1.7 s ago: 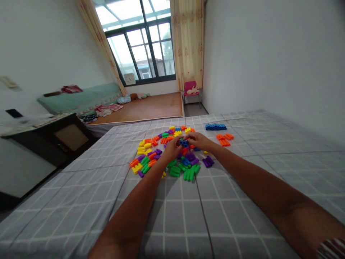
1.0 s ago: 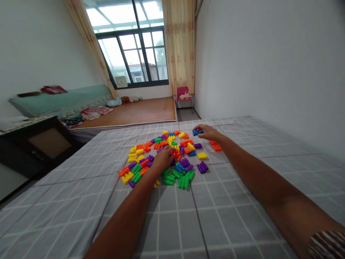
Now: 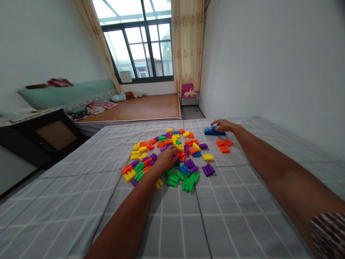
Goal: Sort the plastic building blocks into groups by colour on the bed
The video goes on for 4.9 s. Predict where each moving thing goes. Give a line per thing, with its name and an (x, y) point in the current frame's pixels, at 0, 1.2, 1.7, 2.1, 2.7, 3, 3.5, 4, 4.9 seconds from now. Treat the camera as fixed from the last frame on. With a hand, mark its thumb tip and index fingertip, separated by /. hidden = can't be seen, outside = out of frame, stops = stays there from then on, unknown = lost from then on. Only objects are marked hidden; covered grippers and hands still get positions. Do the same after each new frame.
blue building block: (176, 132) (173, 134) (181, 141) (187, 148) (226, 120) (222, 127) hidden hidden hidden
blue building block: (197, 155) (197, 155) (197, 155) (197, 155) (197, 155) (197, 155) (197, 155) (197, 155) (199, 143)
left hand: (177, 155)/(181, 153) (130, 145)/(134, 141) (166, 149)/(172, 147) (184, 146)/(184, 143) (176, 149)/(177, 145) (176, 151)/(180, 149) (171, 146)/(174, 144) (163, 153)/(162, 152) (183, 170)/(187, 163)
right hand: (217, 129)/(211, 126) (177, 137)/(174, 133) (184, 142)/(181, 138) (188, 147)/(185, 143) (223, 124)/(222, 119) (222, 131)/(218, 127) (201, 128)/(198, 126) (191, 144)/(187, 144) (200, 147)/(199, 142)

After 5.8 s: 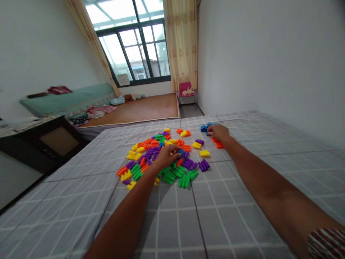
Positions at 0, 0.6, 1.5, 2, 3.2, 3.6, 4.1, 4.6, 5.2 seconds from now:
blue building block: (181, 152) (177, 145) hidden hidden hidden hidden hidden hidden hidden
blue building block: hidden hidden hidden hidden (176, 151) (209, 129) (216, 132) (214, 133) hidden
left hand: (180, 154)/(182, 150) (180, 147)/(176, 146) (162, 151)/(164, 148) (151, 145)/(153, 146) (176, 146)/(173, 140) (172, 141)/(172, 139) (169, 142)/(169, 140) (158, 140)/(159, 139) (188, 159)/(191, 159)
right hand: (208, 133)/(208, 132) (179, 150)/(173, 145) (199, 133)/(197, 133) (185, 151)/(182, 153) (180, 155)/(172, 148) (206, 132)/(203, 128) (216, 135)/(214, 130) (216, 128)/(216, 128) (224, 138)/(221, 137)

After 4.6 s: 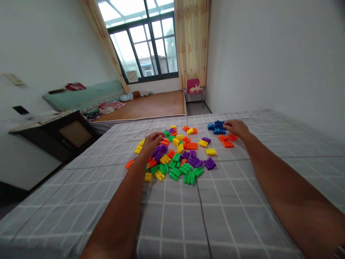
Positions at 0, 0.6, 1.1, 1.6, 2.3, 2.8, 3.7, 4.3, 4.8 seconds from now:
left hand: (164, 135)/(165, 135) (193, 156)/(197, 156) (198, 164)/(203, 163) stops
right hand: (223, 126)/(223, 126) (232, 136)/(228, 135) (227, 122)/(224, 121) (218, 122)/(211, 119) (216, 124)/(213, 124) (225, 123)/(219, 122) (218, 123)/(220, 123) (223, 119)/(225, 122) (211, 120)/(216, 119)

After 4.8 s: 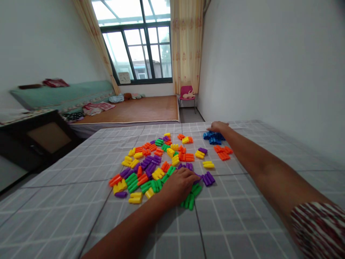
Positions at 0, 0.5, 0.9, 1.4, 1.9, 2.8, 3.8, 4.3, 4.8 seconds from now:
left hand: (194, 183)/(202, 180) (194, 184)/(202, 181) (194, 184)/(201, 180) (195, 183)/(201, 180) (198, 189)/(203, 180) stops
right hand: (207, 130)/(212, 128) (207, 132)/(212, 130) (211, 127)/(212, 127) (228, 147)/(224, 146) unknown

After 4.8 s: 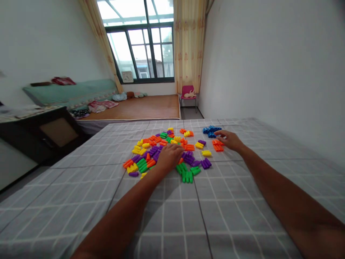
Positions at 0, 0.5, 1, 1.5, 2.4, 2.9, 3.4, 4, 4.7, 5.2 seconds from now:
orange building block: (184, 142) (184, 142) (193, 141) (230, 140) (224, 142) (227, 143) (227, 143) (227, 143) (227, 143) hidden
orange building block: (190, 147) (190, 147) (190, 147) (190, 147) (190, 147) (190, 147) (190, 147) (180, 146) (205, 155) (217, 137)
yellow building block: (206, 153) (206, 153) (206, 153) (206, 153) (206, 153) (203, 154) (187, 154) stops
purple building block: (206, 164) (206, 164) (206, 164) (206, 164) (206, 164) (206, 164) (198, 159) (194, 158) stops
left hand: (182, 155)/(186, 153) (172, 155)/(173, 153) (171, 154)/(174, 153) (171, 153)/(173, 152) (171, 154)/(173, 152) (166, 152)/(167, 151) (158, 150)/(160, 150) stops
right hand: (216, 138)/(213, 135) (180, 143)/(180, 140) (197, 141)/(192, 136) (231, 142)/(228, 137) (226, 142)/(223, 137) (193, 145)/(194, 144) (199, 165)/(192, 152) (177, 151)/(176, 147) (208, 160)/(199, 156) (216, 143)/(215, 137)

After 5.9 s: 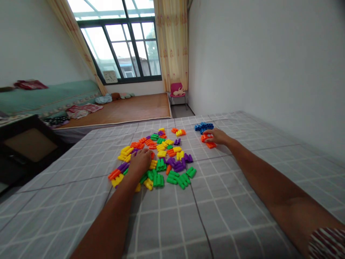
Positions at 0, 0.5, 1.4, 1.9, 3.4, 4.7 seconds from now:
orange building block: (183, 132) (183, 132) (185, 142) (199, 132) (211, 138) hidden
orange building block: (175, 130) (175, 130) (175, 130) (175, 130) (175, 130) (219, 133)
left hand: (151, 156)/(153, 155) (151, 156)/(153, 156) (151, 157)/(153, 156) (151, 157)/(153, 155) (151, 157)/(153, 156) (145, 149)/(149, 146)
right hand: (205, 141)/(204, 134) (203, 141)/(199, 135) (187, 143)/(183, 139) (199, 137)/(198, 133) (213, 133)/(209, 129) (221, 137)/(216, 131)

